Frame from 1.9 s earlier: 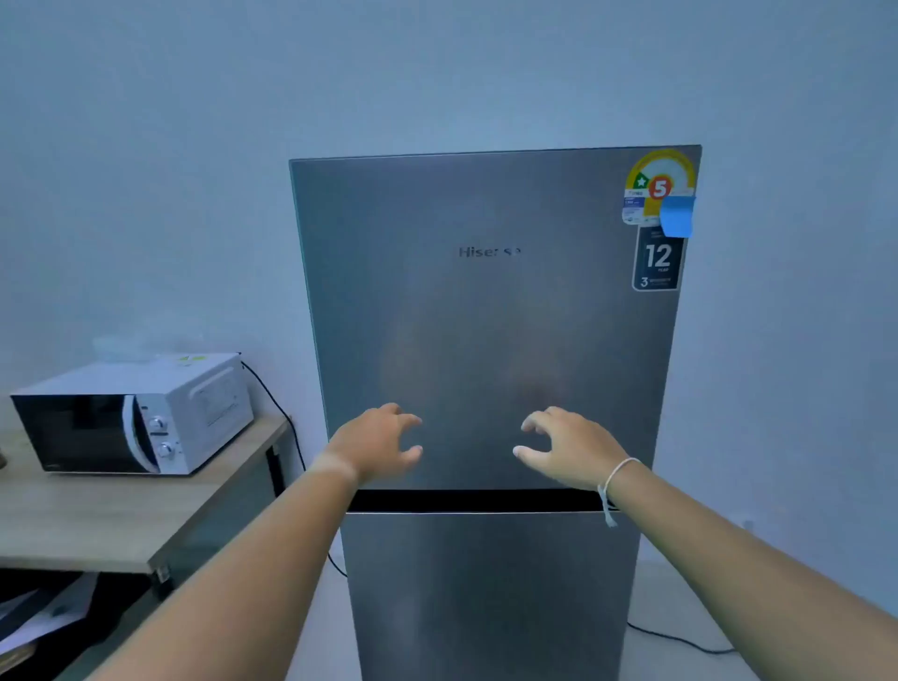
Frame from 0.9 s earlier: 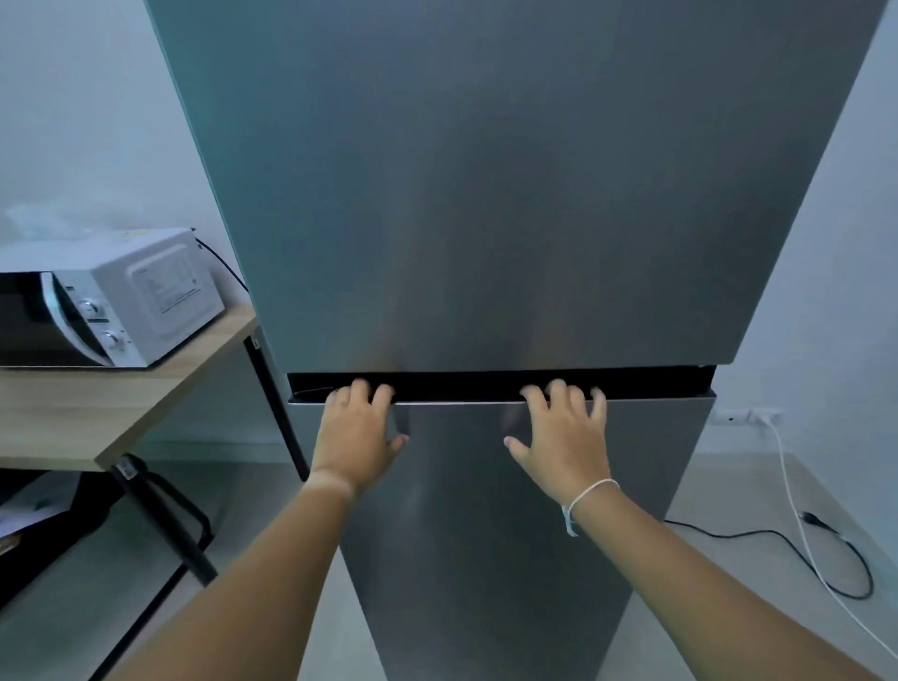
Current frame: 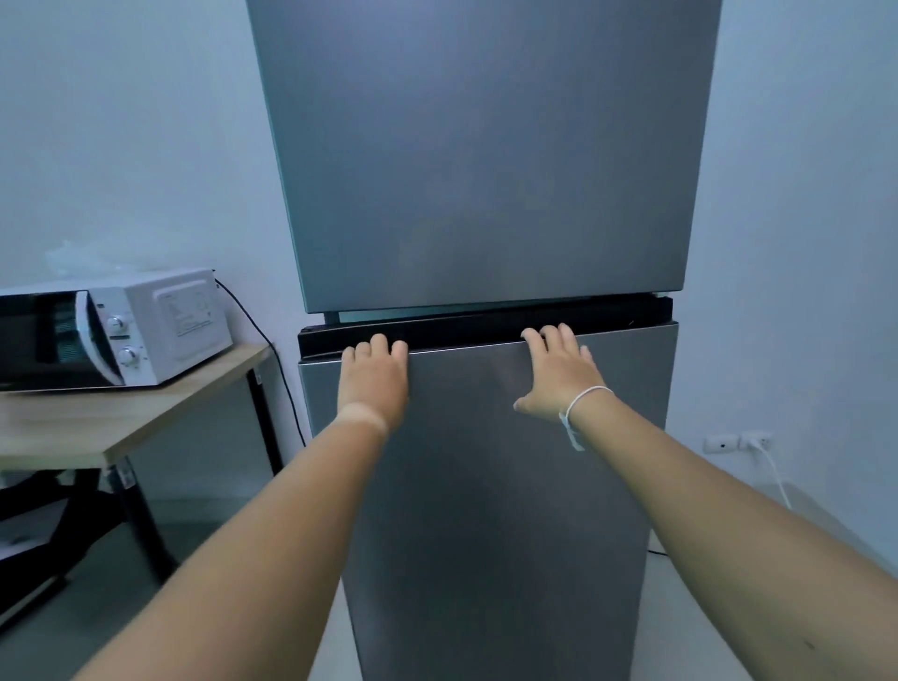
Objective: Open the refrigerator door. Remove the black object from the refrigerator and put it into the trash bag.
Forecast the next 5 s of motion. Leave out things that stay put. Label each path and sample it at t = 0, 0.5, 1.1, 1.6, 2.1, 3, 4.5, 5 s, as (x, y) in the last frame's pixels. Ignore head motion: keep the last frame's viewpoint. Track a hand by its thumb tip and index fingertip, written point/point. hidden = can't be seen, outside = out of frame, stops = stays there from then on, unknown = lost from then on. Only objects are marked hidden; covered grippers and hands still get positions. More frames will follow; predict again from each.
lower refrigerator door: (494, 522) (546, 644) outside hidden outside (798, 582) stops
left hand: (399, 392)/(393, 352) (446, 453)/(460, 413) outside/(777, 592) outside outside outside/(585, 654) (449, 578)/(442, 541) (453, 569)/(444, 551)
right hand: (517, 401)/(526, 332) (577, 439)/(585, 349) (878, 490)/(804, 468) outside outside (783, 654)/(735, 562) (524, 588)/(524, 555) (505, 587)/(509, 565)

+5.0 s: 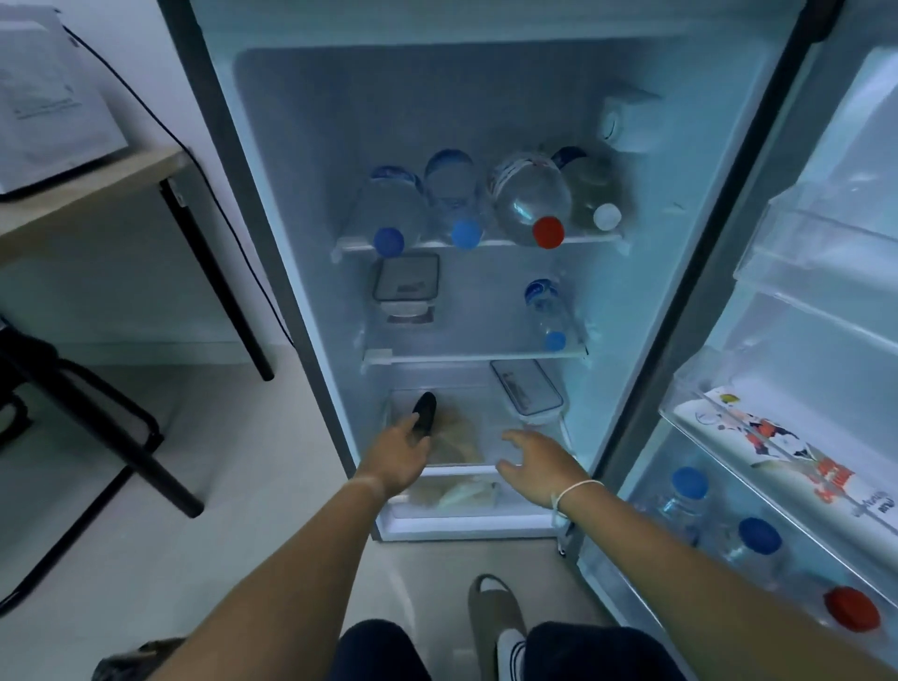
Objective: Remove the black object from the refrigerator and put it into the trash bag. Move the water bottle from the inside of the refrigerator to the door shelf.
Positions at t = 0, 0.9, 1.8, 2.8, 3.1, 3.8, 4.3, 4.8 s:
black oblong object: (422, 414) (424, 414) (420, 433) outside outside hidden hidden hidden
left hand: (429, 437)/(418, 413) (411, 419)/(407, 414) (407, 435)/(419, 434) outside outside (170, 567)/(190, 547) (360, 475)/(374, 465) (467, 464)/(476, 455)
right hand: (494, 458)/(499, 430) (440, 433)/(442, 420) (425, 450)/(416, 446) outside outside (251, 541)/(246, 537) (444, 479)/(430, 483) (556, 490)/(544, 493)

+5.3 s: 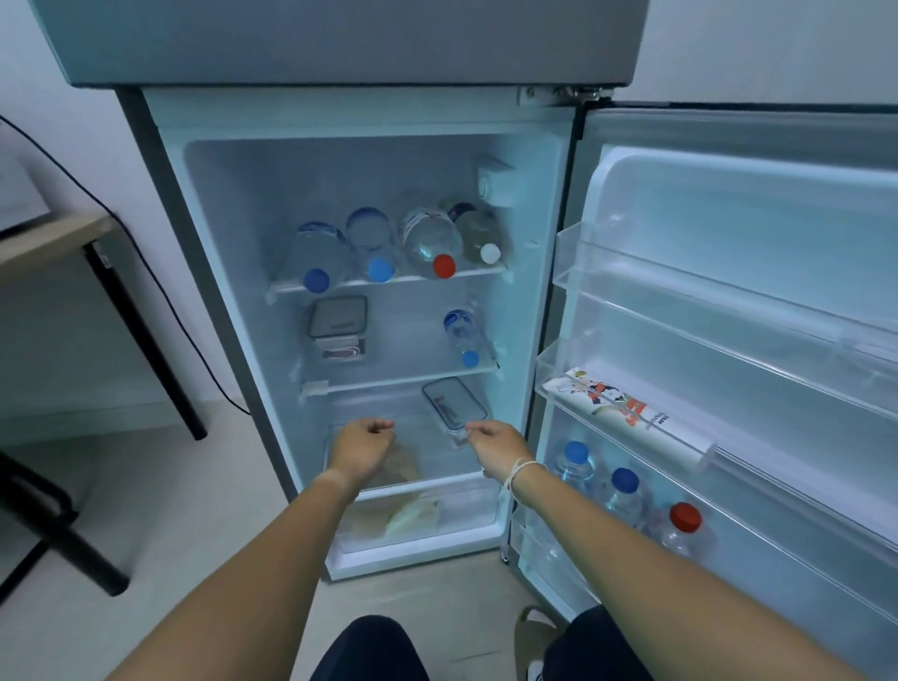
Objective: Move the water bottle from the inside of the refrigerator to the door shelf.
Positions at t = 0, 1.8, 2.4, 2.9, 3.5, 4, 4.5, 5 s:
water bottle with light blue cap: (463, 336) (457, 341) (433, 397) (525, 561) outside (712, 677) (712, 614) (721, 607)
left hand: (386, 431)/(392, 424) (263, 337)/(249, 343) (268, 353)/(255, 366) (459, 415)/(438, 370) (638, 474)/(663, 409) (634, 490)/(664, 409) (630, 490)/(664, 409) (612, 476)/(663, 403)
right hand: (475, 434)/(464, 437) (431, 351)/(468, 359) (421, 410)/(430, 425) (525, 598)/(539, 601) outside (716, 660)/(751, 658) (739, 611)/(763, 588) (640, 586)/(646, 592)

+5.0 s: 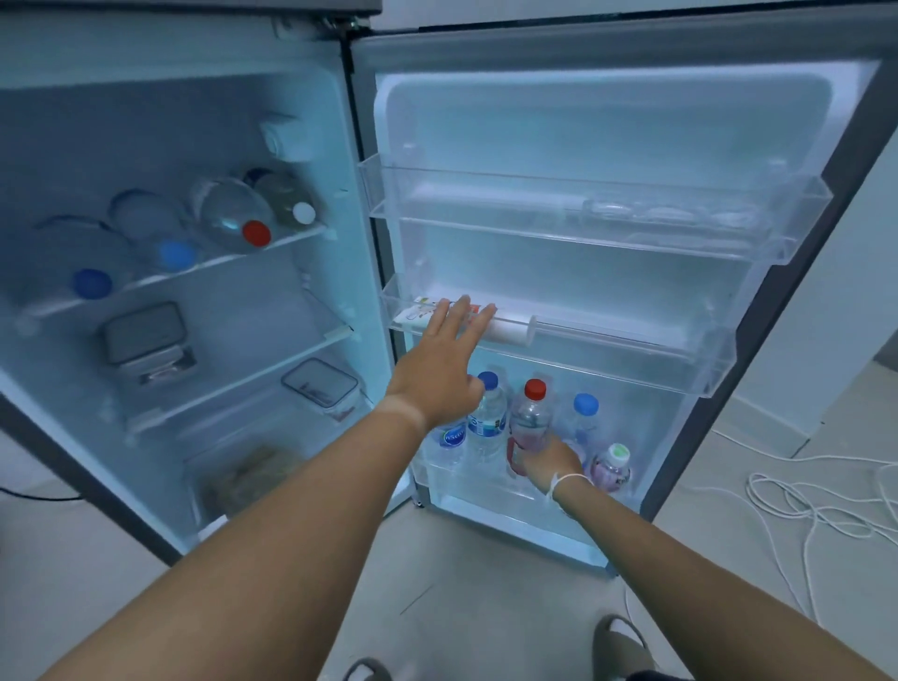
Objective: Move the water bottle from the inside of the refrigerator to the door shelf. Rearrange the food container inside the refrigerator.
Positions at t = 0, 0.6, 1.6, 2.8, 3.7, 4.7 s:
clear lidded food container: (323, 388) (323, 388) (323, 388) (319, 409) (298, 400) (170, 327)
left hand: (470, 368)/(489, 294) (310, 436)/(302, 395) (300, 403)/(289, 397) (308, 409)/(307, 426) (289, 413)/(278, 415) (137, 335)/(134, 338)
right hand: (518, 450)/(524, 454) (371, 448)/(387, 429) (332, 391)/(346, 379) (331, 403)/(348, 407) (318, 399)/(330, 398) (198, 325)/(213, 323)

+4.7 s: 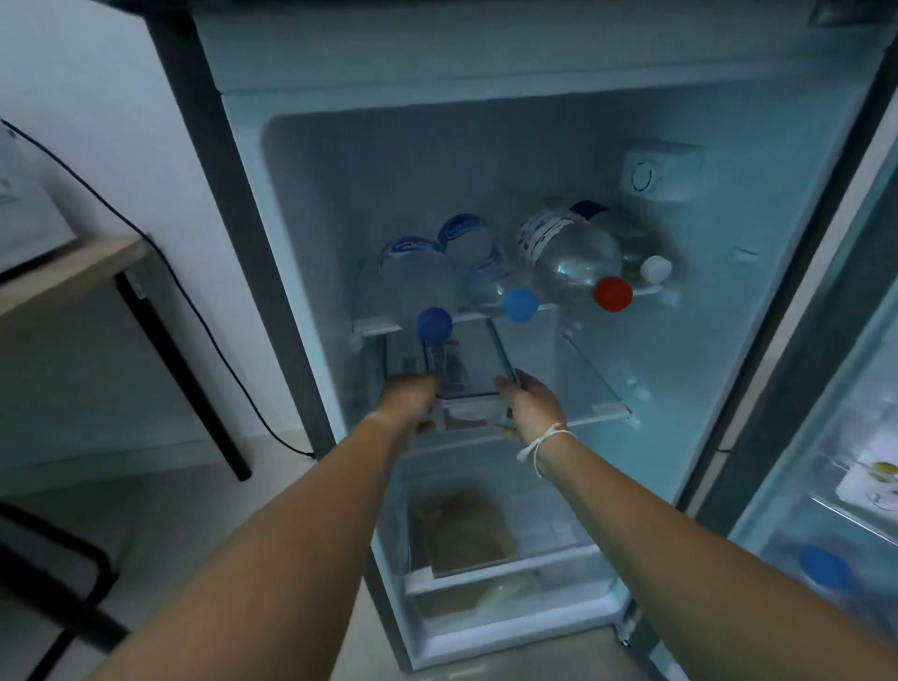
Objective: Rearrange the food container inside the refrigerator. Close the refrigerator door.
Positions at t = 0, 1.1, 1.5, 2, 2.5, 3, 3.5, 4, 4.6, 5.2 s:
lower refrigerator door: (828, 506) (828, 506) (828, 506) (828, 506) (828, 506) outside outside outside (698, 611) (550, 439)
clear lidded food container: (466, 372) (427, 362) (428, 355) (428, 355) (428, 355) (428, 355) (428, 355) (428, 355) hidden hidden
left hand: (439, 377)/(440, 384) (420, 346)/(425, 332) (455, 372)/(450, 367) (646, 392)/(611, 322) unknown
right hand: (494, 379)/(500, 374) (445, 388)/(473, 343) (513, 419)/(521, 379) (832, 449)/(793, 372) unknown

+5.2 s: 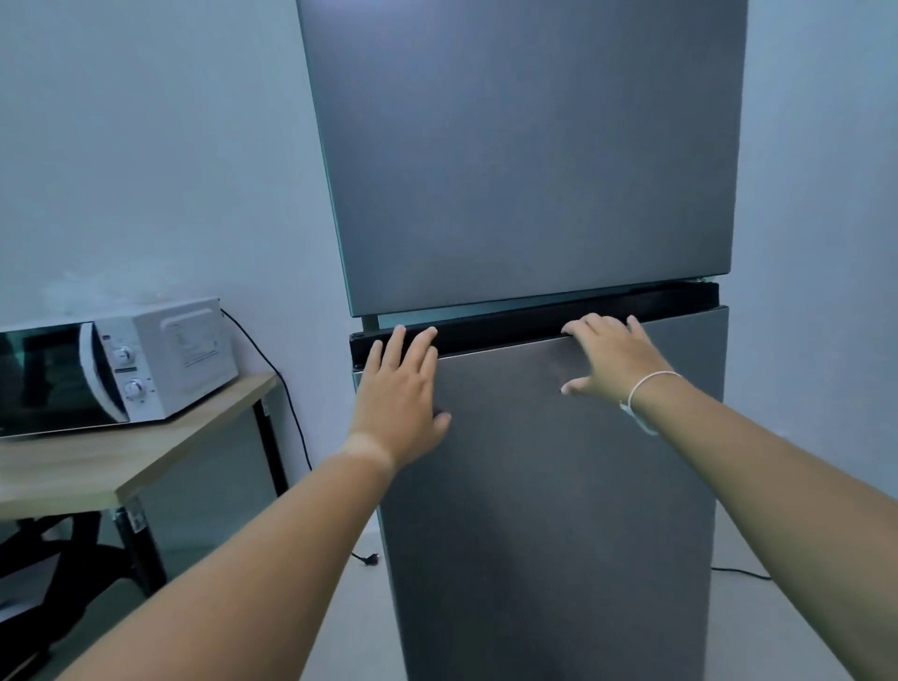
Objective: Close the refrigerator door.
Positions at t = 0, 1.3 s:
lower refrigerator door: (547, 513) (541, 485)
left hand: (454, 407)/(433, 338) (439, 388)/(421, 321)
right hand: (560, 387)/(561, 327) (537, 374)/(546, 320)

